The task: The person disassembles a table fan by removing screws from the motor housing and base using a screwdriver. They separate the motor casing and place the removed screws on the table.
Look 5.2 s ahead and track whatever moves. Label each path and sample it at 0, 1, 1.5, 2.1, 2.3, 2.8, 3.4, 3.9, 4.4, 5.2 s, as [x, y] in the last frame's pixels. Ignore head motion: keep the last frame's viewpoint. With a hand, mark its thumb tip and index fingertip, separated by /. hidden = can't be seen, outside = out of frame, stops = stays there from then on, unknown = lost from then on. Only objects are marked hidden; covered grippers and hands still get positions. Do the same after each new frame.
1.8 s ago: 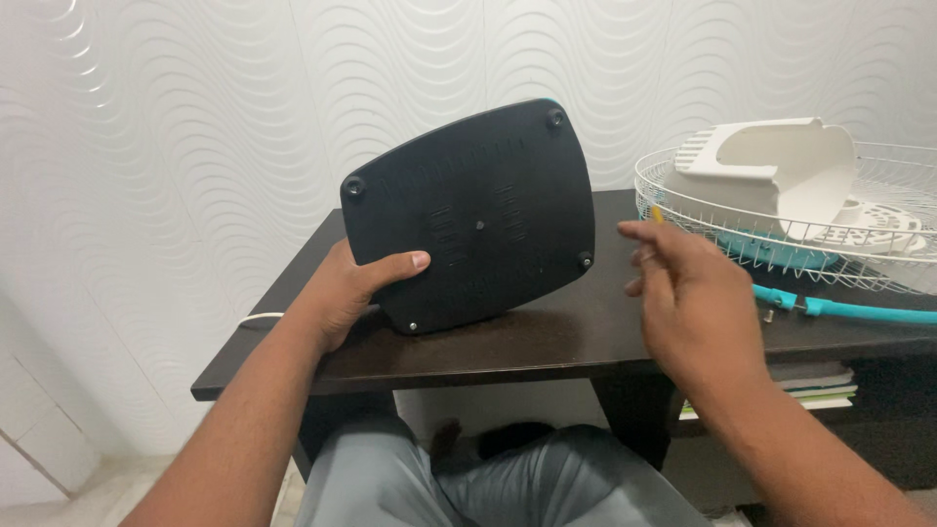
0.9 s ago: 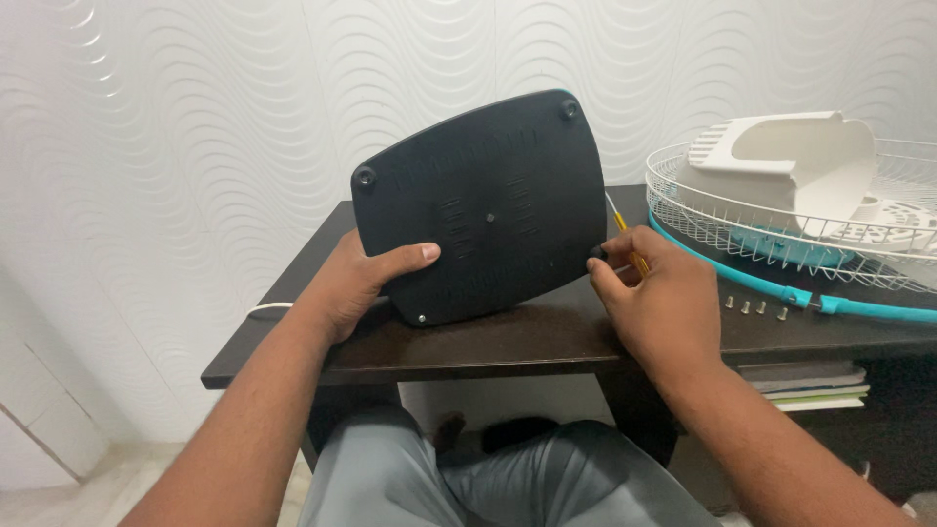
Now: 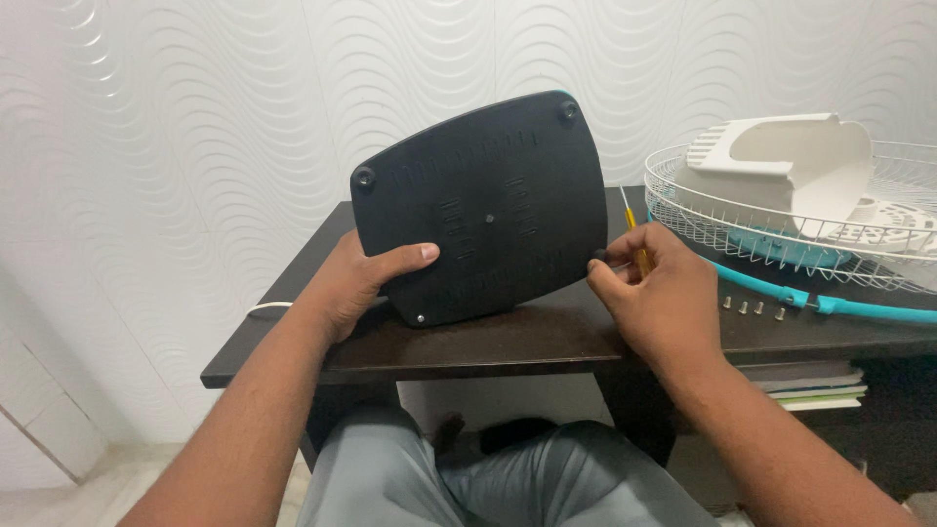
yellow screwdriver: [637, 239] [634, 241] [627, 245] [633, 247] [699, 252] [839, 253] [816, 269] [823, 262] [765, 256] [634, 171]
black rubber foot with screw: [600, 258] [609, 258] [594, 266] [603, 280] [672, 289] [808, 298] [797, 320] [797, 321] hidden hidden
right hand: [594, 268]/[615, 259] [610, 268]/[611, 259] [596, 274]/[599, 271] [613, 282]/[609, 276] [685, 291]/[686, 288] [817, 299]/[813, 297] [810, 328]/[804, 321] [812, 317]/[809, 309] [777, 298]/[744, 276] [621, 166]/[626, 164]

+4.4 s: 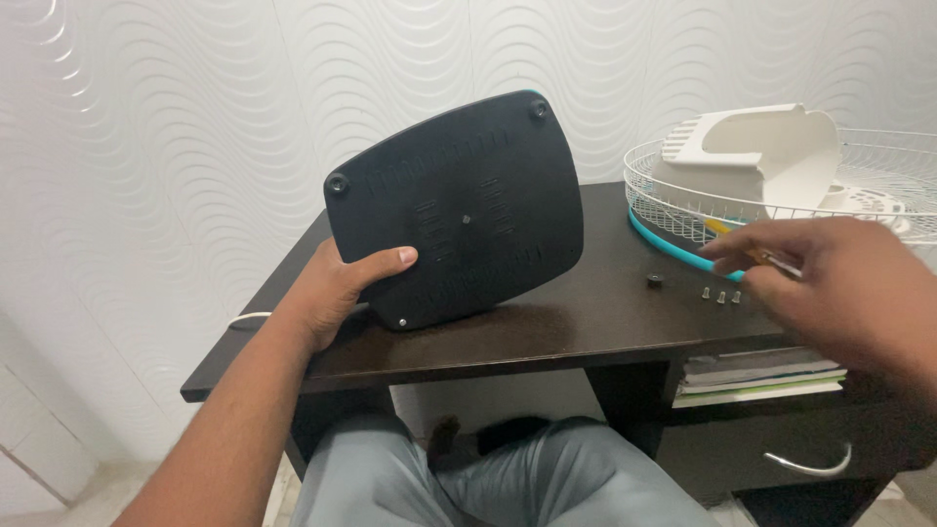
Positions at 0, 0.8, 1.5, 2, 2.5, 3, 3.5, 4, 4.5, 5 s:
yellow screwdriver: [744, 242] [609, 162] [610, 105] [599, 105] [602, 98] [603, 96] [609, 84] stops
right hand: [757, 283]/[725, 262] [595, 158]/[601, 156] [617, 83]/[610, 118] [605, 85]/[593, 129] [578, 89]/[595, 117] [579, 100]/[599, 104] [580, 79]/[615, 86] [585, 84]/[608, 89] [590, 83]/[622, 95] [593, 82]/[616, 98]

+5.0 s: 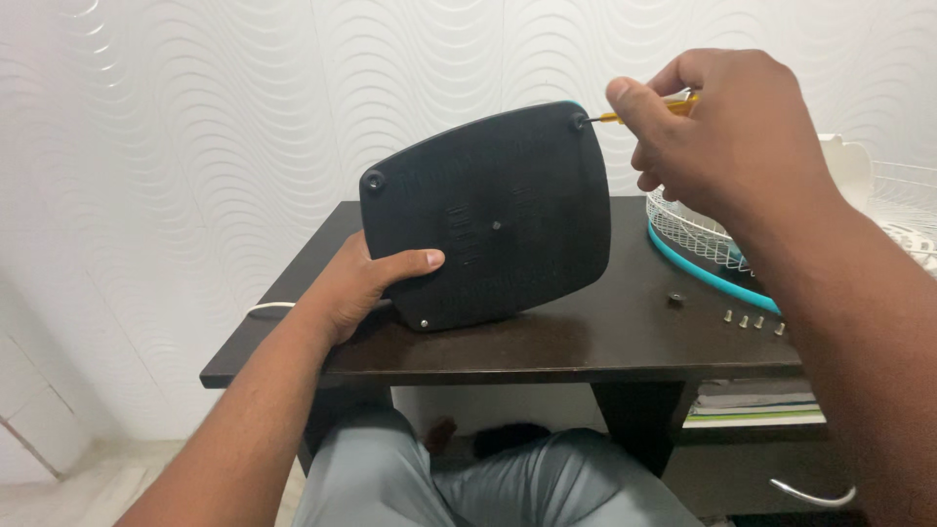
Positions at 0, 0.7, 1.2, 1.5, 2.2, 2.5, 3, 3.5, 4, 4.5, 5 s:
yellow screwdriver: [649, 111] [645, 116] [645, 118] [670, 92] [630, 71] [624, 55] [627, 69] [655, 104] [654, 128] [650, 127] [646, 132]
right hand: [633, 104]/[651, 120] [628, 126]/[631, 108] [625, 132]/[627, 108] [649, 98]/[646, 76] [574, 136]/[586, 123] [581, 137]/[585, 114] [574, 131]/[591, 123] [647, 119]/[663, 103] [645, 119]/[645, 144] [637, 123]/[646, 140] [622, 118]/[634, 129]

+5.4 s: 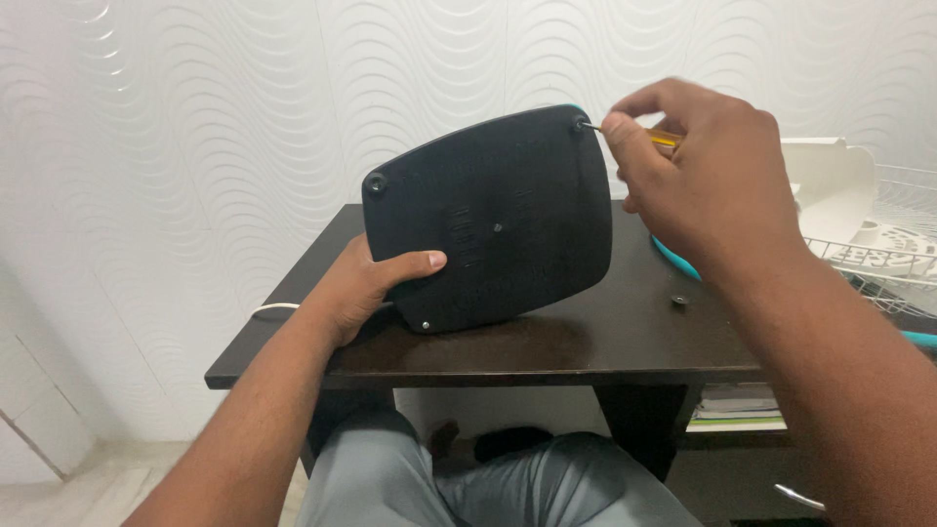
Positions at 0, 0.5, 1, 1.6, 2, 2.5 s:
yellow screwdriver: [647, 138] [661, 135] [624, 98] [623, 87] [642, 113] [655, 291]
black rubber foot with screw: [580, 124] [580, 124] [579, 117] [589, 122] [604, 137] [627, 312]
right hand: [619, 126]/[629, 122] [647, 131]/[638, 121] [565, 125]/[593, 115] [579, 131]/[602, 121] [614, 141]/[610, 130] [625, 319]/[635, 311]

